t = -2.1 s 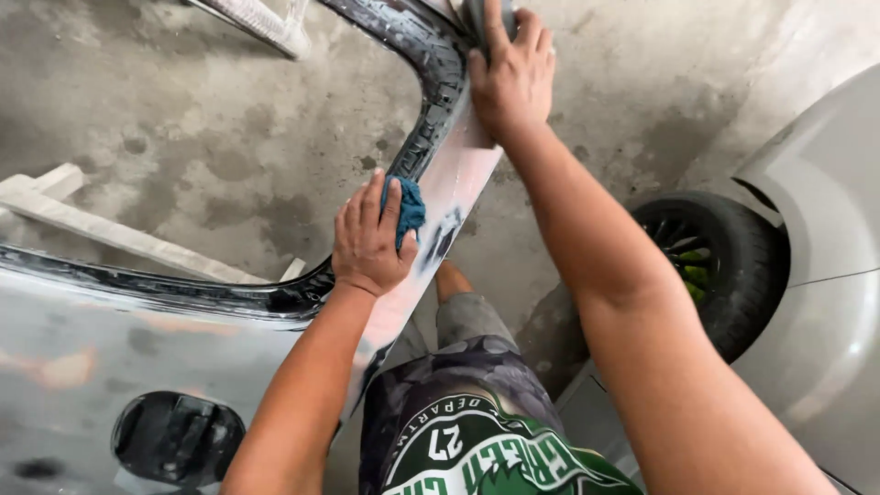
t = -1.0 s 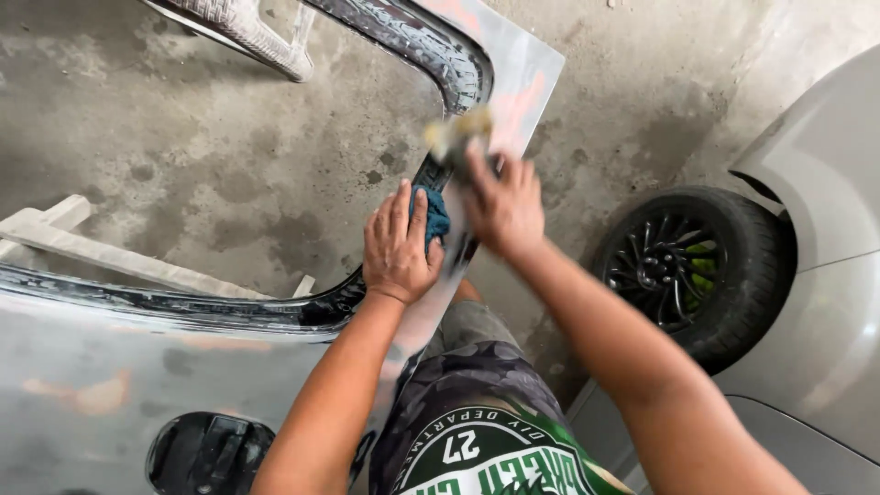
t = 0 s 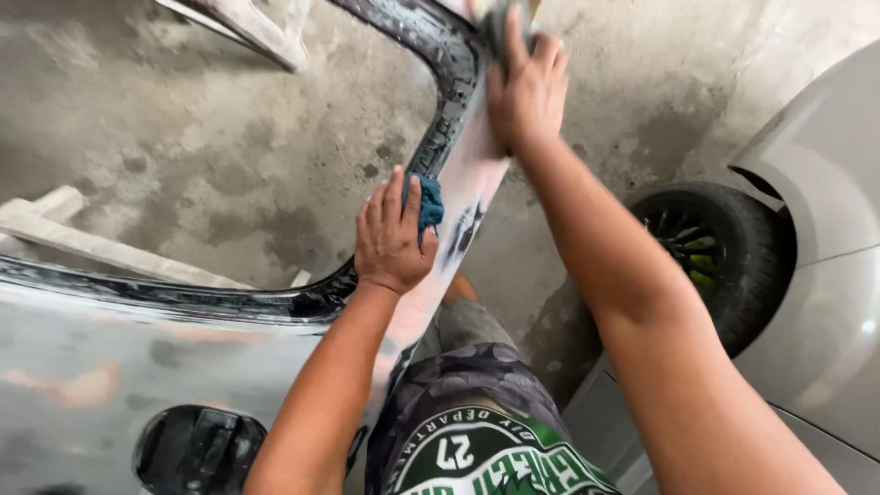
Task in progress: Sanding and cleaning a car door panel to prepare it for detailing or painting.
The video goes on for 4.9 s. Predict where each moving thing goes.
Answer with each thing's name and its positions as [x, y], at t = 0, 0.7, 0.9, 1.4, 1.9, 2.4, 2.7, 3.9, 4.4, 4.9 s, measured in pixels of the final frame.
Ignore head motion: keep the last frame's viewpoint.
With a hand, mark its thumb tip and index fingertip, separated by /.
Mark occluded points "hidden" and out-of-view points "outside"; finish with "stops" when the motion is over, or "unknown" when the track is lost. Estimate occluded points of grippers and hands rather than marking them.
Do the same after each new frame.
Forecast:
sanding block with sandpaper: [503, 30] [483, 3] [482, 155] [626, 176] [594, 206] [589, 277] [601, 288] [622, 262] [615, 270] [609, 297]
blue cloth: [426, 203] [422, 200] [421, 234] [522, 21] [483, 207] [356, 439] outside hidden hidden [399, 474]
left hand: [429, 227]/[412, 175] [425, 239]/[410, 191] [438, 265]/[426, 222] [521, 61]/[510, 0] [473, 224]/[475, 174] [387, 388]/[376, 350] [374, 396]/[355, 356] [526, 160]/[518, 83] [497, 211]/[481, 137] [446, 280]/[430, 216]
right hand: [492, 78]/[510, 22] [468, 52]/outside [485, 194]/[491, 142] [609, 203]/[634, 161] [582, 236]/[604, 190] [573, 297]/[605, 258] [583, 310]/[617, 275] [606, 288]/[632, 247] [603, 300]/[629, 258] [595, 323]/[624, 284]

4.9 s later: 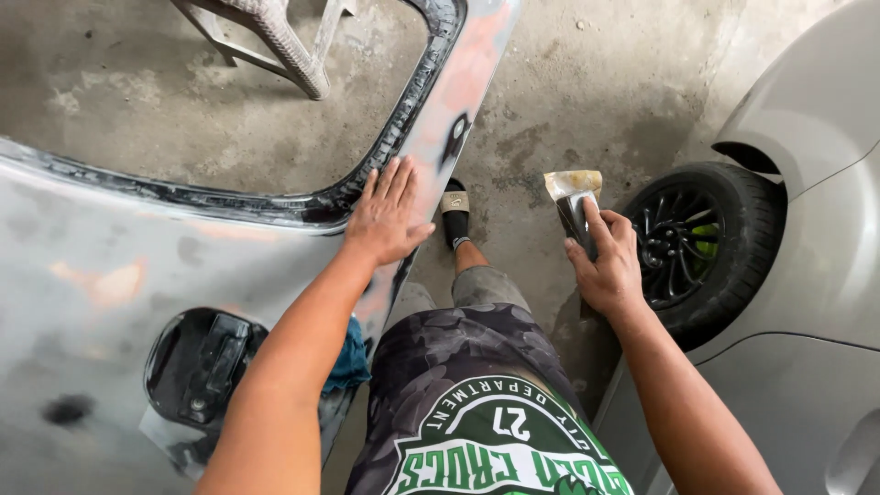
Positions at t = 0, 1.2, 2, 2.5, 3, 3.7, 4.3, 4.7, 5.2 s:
sanding block with sandpaper: [577, 217] [575, 202] [569, 199] [577, 196] stops
left hand: [430, 228]/[411, 168] [466, 150]/[446, 91] [458, 183]/[442, 123] [480, 148]/[458, 82] [472, 199]/[449, 134] [502, 164]/[477, 95] [486, 178]/[467, 110] [462, 238]/[450, 172] [502, 147]/[488, 83]
right hand: [569, 247]/[588, 202] [568, 232]/[584, 186] [563, 231]/[577, 184] [571, 229]/[586, 182] stops

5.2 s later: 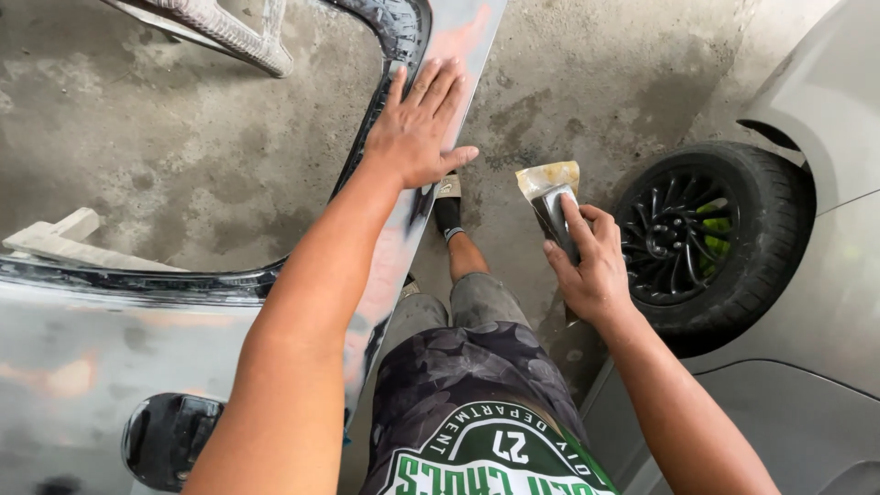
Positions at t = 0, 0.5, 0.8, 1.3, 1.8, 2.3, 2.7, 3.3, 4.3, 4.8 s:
sanding block with sandpaper: [555, 212] [551, 213] [550, 214] [549, 210] [547, 210] [534, 222] [459, 209] [395, 102] [406, 179] [393, 159]
blue cloth: [328, 421] [328, 421] [328, 421] [328, 421] [328, 421] [328, 421] [328, 421] [278, 287] [272, 228] [273, 218]
left hand: [474, 157]/[458, 79] [447, 221]/[418, 150] [446, 235]/[403, 169] [487, 139]/[423, 93] [490, 118]/[434, 67] [460, 207]/[407, 157] [389, 315]/[351, 266] [394, 270]/[379, 224] [390, 211]/[362, 170] [384, 217]/[359, 174]
right hand: [549, 250]/[566, 198] [545, 251]/[561, 200] [544, 251]/[559, 199] [546, 247]/[558, 195] [545, 246]/[556, 193] [532, 258]/[543, 205] [461, 247]/[465, 195] [401, 137]/[392, 82] [411, 212]/[400, 163] [408, 194]/[393, 143]

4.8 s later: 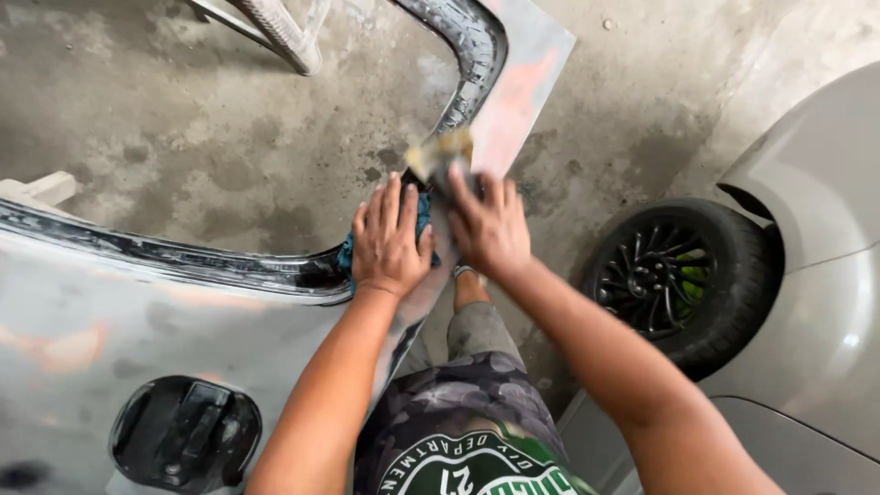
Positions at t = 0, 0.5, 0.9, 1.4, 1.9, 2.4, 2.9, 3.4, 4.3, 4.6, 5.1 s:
sanding block with sandpaper: [451, 172] [472, 102] [482, 53] [466, 120] [449, 188] [452, 209] [460, 134] [476, 64] [455, 145] [468, 102] [488, 49]
right hand: [457, 207]/[456, 158] [463, 147]/[472, 92] [471, 102]/[481, 46] [474, 152]/[474, 103] [456, 221]/[451, 177] [458, 229]/[457, 183] [461, 177]/[460, 127] [473, 114]/[481, 60] [469, 181]/[466, 133] [468, 149]/[467, 100] [481, 98]/[487, 42]

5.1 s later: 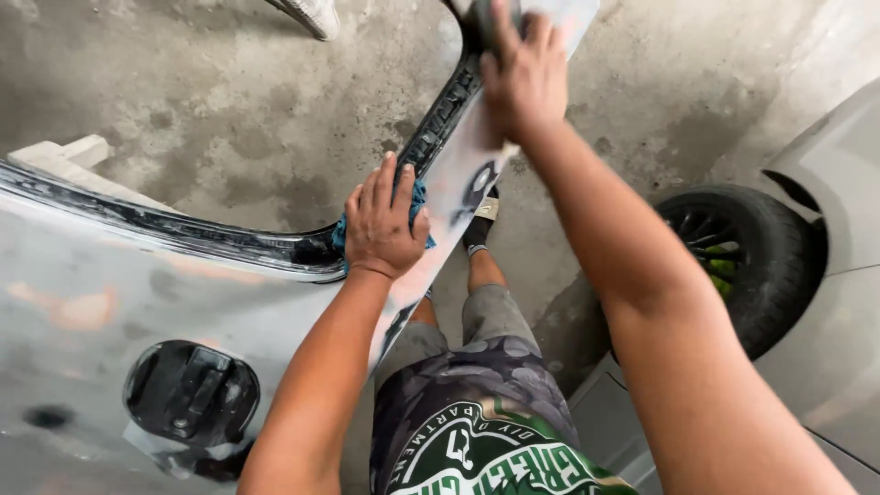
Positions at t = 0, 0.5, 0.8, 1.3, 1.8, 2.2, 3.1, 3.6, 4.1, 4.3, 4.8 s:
sanding block with sandpaper: [495, 19] [499, 8] [442, 187] [439, 154] [469, 94] [503, 7] [463, 185] [461, 128] [484, 22] [462, 194] [463, 94]
right hand: [487, 74]/[495, 12] [489, 62]/outside [451, 215]/[443, 165] [451, 196]/[449, 150] [472, 142]/[471, 87] [497, 58]/[507, 2] [463, 213]/[462, 164] [463, 176]/[467, 121] [478, 80]/[489, 11] [466, 220]/[463, 173] [467, 147]/[467, 90]

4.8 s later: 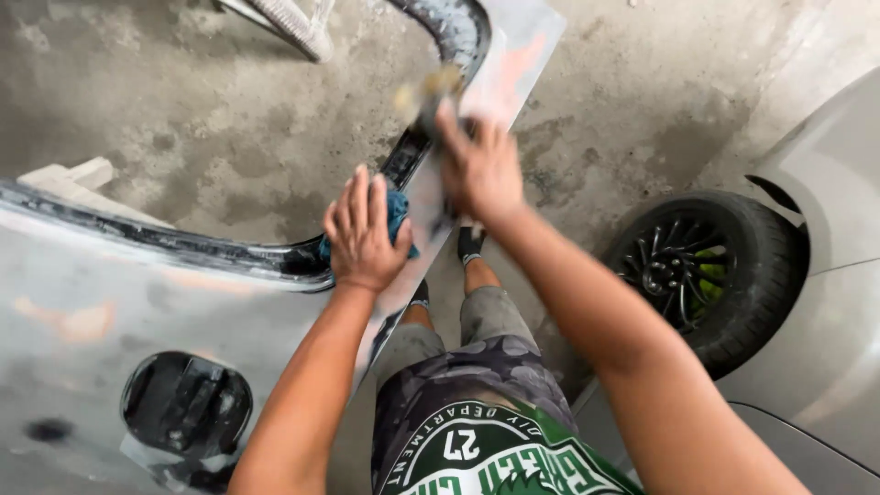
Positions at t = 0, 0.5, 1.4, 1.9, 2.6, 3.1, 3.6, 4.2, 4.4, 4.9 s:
sanding block with sandpaper: [437, 115] [533, 141] [554, 145] [521, 197] [452, 233] [448, 231] [409, 228] [340, 246] [364, 243] [401, 214]
blue cloth: [378, 226] [420, 175] [405, 208] [358, 299] [344, 341] [344, 341] [344, 341] [381, 330] [390, 317] [472, 132]
left hand: [407, 226]/[381, 183] [472, 175]/[427, 129] [463, 237]/[472, 192] [406, 328]/[414, 283] [463, 318]/[423, 248] [437, 315]/[419, 263] [404, 298]/[373, 237] [353, 276]/[317, 241] [368, 276]/[337, 237] [414, 245]/[388, 205]
right hand: [444, 164]/[441, 111] [521, 188]/[543, 138] [545, 179]/[569, 127] [515, 223]/[535, 171] [437, 232]/[447, 219] [427, 238]/[465, 214] [411, 245]/[437, 216] [388, 344]/[363, 309] [398, 328]/[375, 295] [457, 175]/[457, 128]

